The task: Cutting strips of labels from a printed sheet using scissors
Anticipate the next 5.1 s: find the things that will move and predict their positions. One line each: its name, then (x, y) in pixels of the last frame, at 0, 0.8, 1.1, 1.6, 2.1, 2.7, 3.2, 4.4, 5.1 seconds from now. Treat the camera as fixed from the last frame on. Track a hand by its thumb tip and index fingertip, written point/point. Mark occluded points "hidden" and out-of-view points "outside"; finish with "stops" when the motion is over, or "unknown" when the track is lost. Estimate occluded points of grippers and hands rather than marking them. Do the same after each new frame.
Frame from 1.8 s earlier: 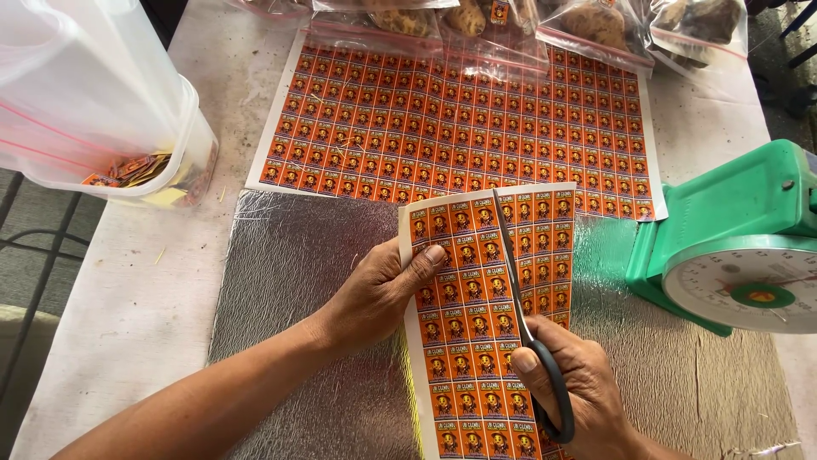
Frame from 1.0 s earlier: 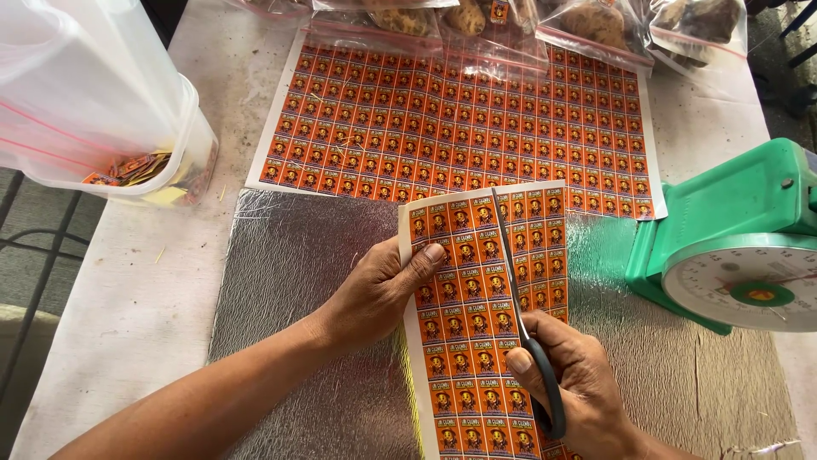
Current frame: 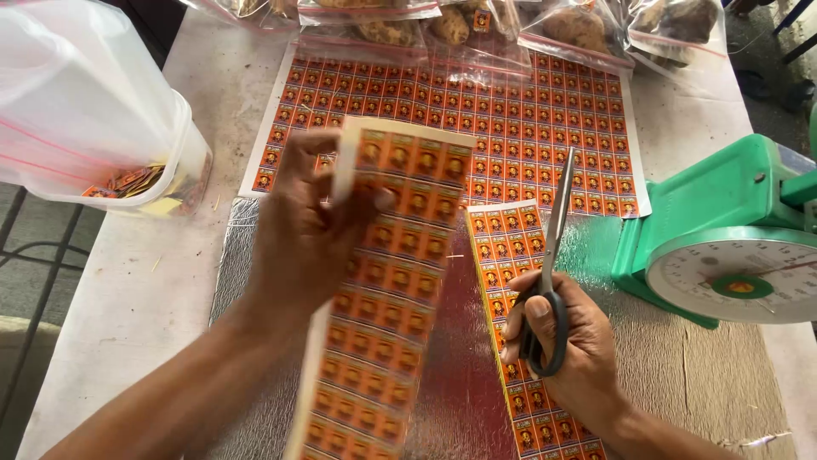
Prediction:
black-handled scissors: (546, 279) (575, 290) (581, 294) (590, 318) (635, 288) (596, 268) (565, 274) (545, 282) (547, 281)
orange label strip with white side margin: (380, 294) (432, 262) (436, 218) (401, 227) stops
orange label strip with white ends: (516, 351) (516, 351) (516, 351) (516, 351) (521, 295) (541, 258) (505, 178) (490, 158) (500, 161)
left hand: (390, 196)/(355, 160) (474, 273)/(468, 199) (384, 269)/(448, 248) (513, 237)/(492, 213) (453, 137)/(457, 117) (462, 135)/(479, 145) (479, 238)/(479, 234) (483, 281)/(486, 242) (478, 298)/(468, 314)
right hand: (534, 307)/(516, 293) (558, 325)/(535, 300) (564, 330)/(538, 304) (577, 374)/(542, 329) (558, 329)/(587, 301) (542, 307)/(572, 283) (519, 325)/(535, 287) (509, 329)/(522, 294) (511, 326)/(525, 296)

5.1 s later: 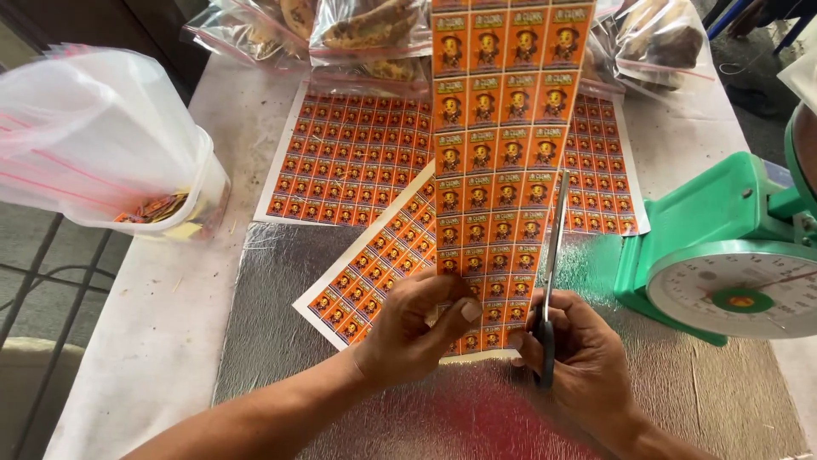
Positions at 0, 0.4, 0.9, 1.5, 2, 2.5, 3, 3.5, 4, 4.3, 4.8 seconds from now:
black-handled scissors: (548, 294) (550, 297) (553, 295) (541, 297) (547, 296) (531, 310) (518, 320) (518, 326) (513, 334) stops
orange label strip with white ends: (494, 179) (495, 173) (510, 178) (473, 210) (521, 206) (407, 167) (402, 150) (377, 152) (369, 158) stops
left hand: (475, 306)/(468, 323) (481, 311)/(479, 315) (481, 313)/(477, 296) (473, 256)/(475, 230) (496, 305)/(483, 266) (434, 250)/(380, 202) (426, 238)/(403, 175) (456, 252)/(380, 174) (450, 251)/(377, 174) stops
right hand: (514, 339)/(526, 309) (516, 342)/(527, 309) (518, 343)/(529, 308) (510, 342)/(518, 310) (516, 330)/(525, 293) (527, 348)/(512, 311) (506, 357)/(499, 334) (515, 373)/(498, 336) (506, 376)/(497, 350) (506, 375)/(496, 350) (513, 371)/(497, 348)

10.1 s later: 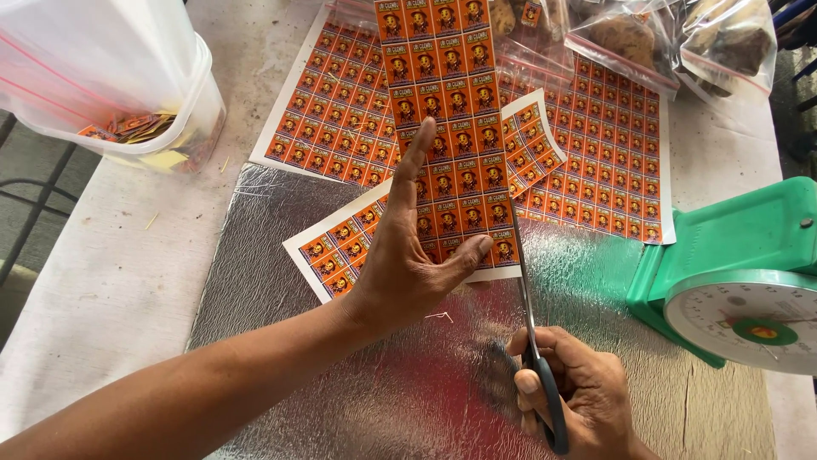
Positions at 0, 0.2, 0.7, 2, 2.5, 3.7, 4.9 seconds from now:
orange label strip with white ends: (448, 118) (448, 116) (461, 131) (457, 129) (459, 129) (481, 149) (478, 148)
left hand: (489, 238)/(425, 126) (487, 237)/(425, 126) (492, 254)/(438, 136) (497, 254)/(433, 138) (496, 254)/(434, 139) (506, 277)/(459, 160) (504, 280)/(457, 163)

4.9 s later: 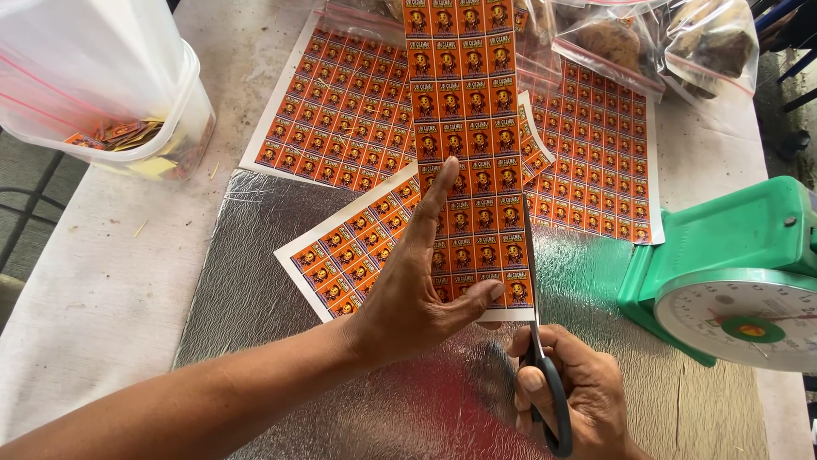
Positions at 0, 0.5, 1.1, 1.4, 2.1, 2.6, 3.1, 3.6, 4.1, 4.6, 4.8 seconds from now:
black-handled scissors: (536, 336) (535, 336) (536, 335) (536, 335) (541, 335) (540, 333) (540, 364) stops
orange label strip with white ends: (468, 153) (468, 154) (468, 154) (468, 154) (495, 171) (493, 164) (469, 173) (462, 167) stops
left hand: (497, 284)/(447, 168) (499, 283)/(449, 165) (498, 284)/(449, 168) (498, 285)/(447, 165) (508, 308)/(473, 182) (488, 271)/(475, 164) (476, 249)/(469, 162) (480, 260)/(452, 151) stops

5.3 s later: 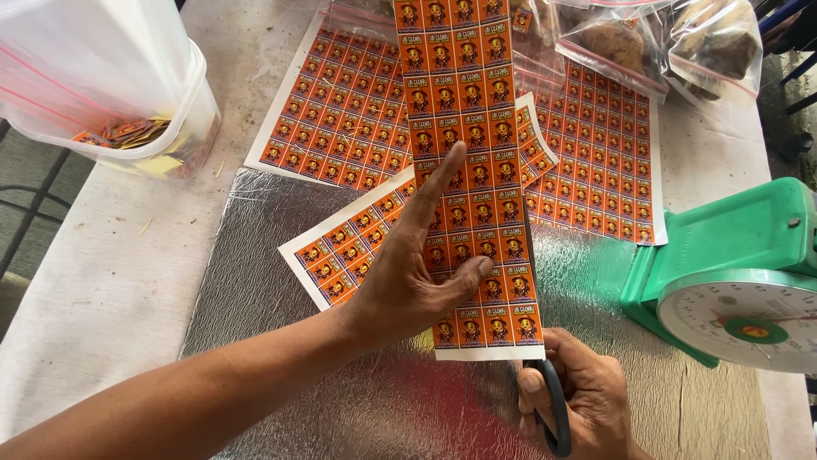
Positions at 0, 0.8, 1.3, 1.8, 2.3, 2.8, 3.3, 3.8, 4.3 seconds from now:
black-handled scissors: (541, 368) (538, 367) (542, 347) (546, 361) (550, 359) (556, 366) stops
orange label strip with white ends: (467, 169) (465, 167) (480, 179) (475, 179) (484, 185) stops
left hand: (485, 259)/(459, 150) (484, 261)/(458, 150) (492, 275)/(475, 162) (487, 267)/(468, 157) (496, 280)/(479, 168) stops

